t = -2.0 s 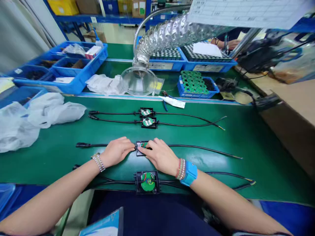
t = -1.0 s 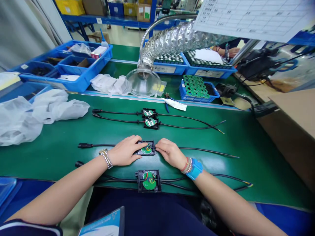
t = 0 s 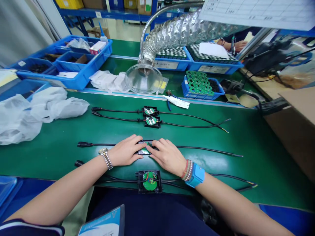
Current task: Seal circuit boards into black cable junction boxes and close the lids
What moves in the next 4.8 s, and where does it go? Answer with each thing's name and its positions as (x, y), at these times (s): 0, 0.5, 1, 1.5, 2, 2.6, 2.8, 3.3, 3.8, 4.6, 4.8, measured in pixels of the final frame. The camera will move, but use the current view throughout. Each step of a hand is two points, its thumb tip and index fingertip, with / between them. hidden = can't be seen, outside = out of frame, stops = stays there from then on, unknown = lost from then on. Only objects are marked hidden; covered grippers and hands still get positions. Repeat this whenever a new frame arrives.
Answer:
black junction box with green circuit board and cables: (146, 147) (146, 146) (146, 147) (145, 157) (149, 166) stops
black junction box with green circuit board and cables: (152, 121) (152, 121) (152, 121) (152, 121) (153, 120) (151, 139) stops
left hand: (143, 155)/(145, 146) (133, 149)/(135, 146) (135, 147)/(137, 149) (133, 156)/(134, 158) (138, 125)/(140, 117) (144, 136)/(142, 138) (146, 136)/(144, 139) (147, 153)/(149, 146) (147, 151)/(148, 147) stops
right hand: (150, 155)/(146, 147) (148, 154)/(145, 148) (148, 155)/(144, 147) (171, 156)/(165, 156) (167, 128)/(163, 121) (171, 133)/(166, 132) (168, 144)/(163, 142) (162, 148)/(160, 148) (162, 147)/(151, 144) (161, 141)/(159, 142) (163, 138)/(161, 140)

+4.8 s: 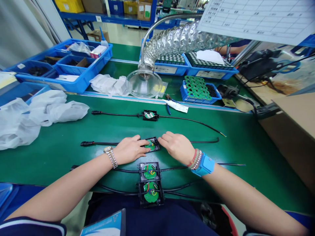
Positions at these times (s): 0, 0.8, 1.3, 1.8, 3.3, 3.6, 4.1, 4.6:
left hand: (147, 155)/(150, 151) (147, 155)/(149, 151) (144, 155)/(148, 152) (144, 155)/(147, 152) (140, 146)/(139, 148) (139, 145)/(137, 147) (137, 147)/(137, 149) (135, 147)/(138, 148)
right hand: (163, 143)/(161, 145) (162, 145)/(162, 147) (155, 155)/(150, 147) (151, 153)/(147, 147) (151, 153)/(147, 149) (151, 153)/(146, 147) (149, 154)/(144, 146) (148, 154)/(144, 146)

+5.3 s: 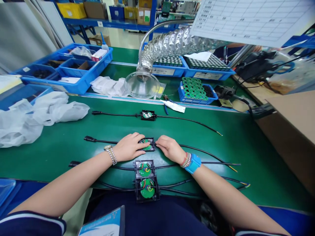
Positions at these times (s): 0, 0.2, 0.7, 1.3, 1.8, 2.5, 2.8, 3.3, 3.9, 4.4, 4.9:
black junction box with green circuit board and cables: (147, 144) (147, 144) (146, 145) (145, 166) stops
black junction box with green circuit board and cables: (148, 115) (148, 115) (148, 115) (148, 115) (146, 135) (146, 137) stops
left hand: (145, 152)/(149, 144) (145, 153)/(149, 145) (144, 152)/(148, 143) (135, 126)/(138, 119) (136, 137)/(136, 135) (143, 132)/(141, 135) (144, 139)/(143, 140) (142, 147)/(145, 143) stops
right hand: (156, 145)/(154, 147) (156, 144)/(154, 147) (156, 144)/(155, 146) (165, 124)/(159, 119) (158, 133)/(156, 133) (156, 143)/(154, 142) (154, 144)/(154, 144) (156, 144)/(156, 147) (159, 135)/(159, 138) (156, 135)/(157, 136) (157, 135)/(159, 139)

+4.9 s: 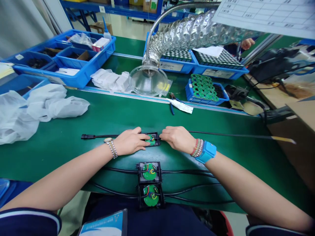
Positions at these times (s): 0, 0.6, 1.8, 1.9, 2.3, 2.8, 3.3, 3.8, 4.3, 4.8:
left hand: (147, 149)/(149, 145) (146, 149)/(148, 145) (144, 149)/(148, 145) (144, 148)/(147, 145) (143, 148)/(147, 145) (137, 135)/(138, 136) (138, 137)/(138, 139) (139, 140)/(139, 140) (137, 141)/(136, 144) (136, 142)/(137, 143)
right hand: (163, 138)/(165, 142) (161, 139)/(161, 142) (150, 148)/(147, 141) (150, 147)/(147, 139) (150, 147)/(147, 143) (150, 147)/(148, 143) (150, 147)/(148, 143) (150, 147)/(145, 139) (147, 148)/(143, 140) (147, 148)/(142, 141)

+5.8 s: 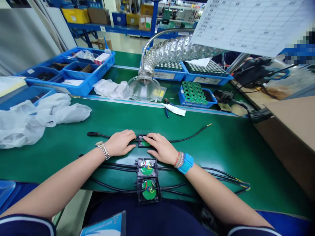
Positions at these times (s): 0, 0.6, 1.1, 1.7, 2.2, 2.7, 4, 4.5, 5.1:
black junction box with green circuit board and cables: (147, 168) (147, 168) (147, 168) (147, 168) (146, 164) (145, 153) outside hidden hidden
black junction box with green circuit board and cables: (146, 141) (147, 140) (147, 140) (146, 140) (146, 140) (145, 139) outside hidden hidden
black junction box with green circuit board and cables: (149, 190) (149, 190) (149, 190) (149, 190) (146, 184) (145, 171) outside hidden hidden
left hand: (136, 144)/(136, 139) (141, 148)/(147, 145) (141, 147)/(147, 143) (132, 167)/(137, 148) (114, 179)/(122, 160) (116, 137)/(116, 132) unknown
right hand: (149, 149)/(144, 137) (156, 140)/(154, 142) (156, 140)/(154, 142) (173, 166)/(167, 155) (178, 181)/(175, 159) (176, 140)/(174, 133) unknown

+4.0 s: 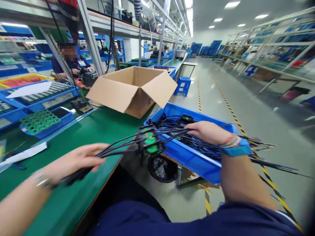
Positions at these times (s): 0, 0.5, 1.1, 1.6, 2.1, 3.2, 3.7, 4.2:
white wrapping bag with lid: hidden hidden hidden hidden hidden (2, 204) outside hidden

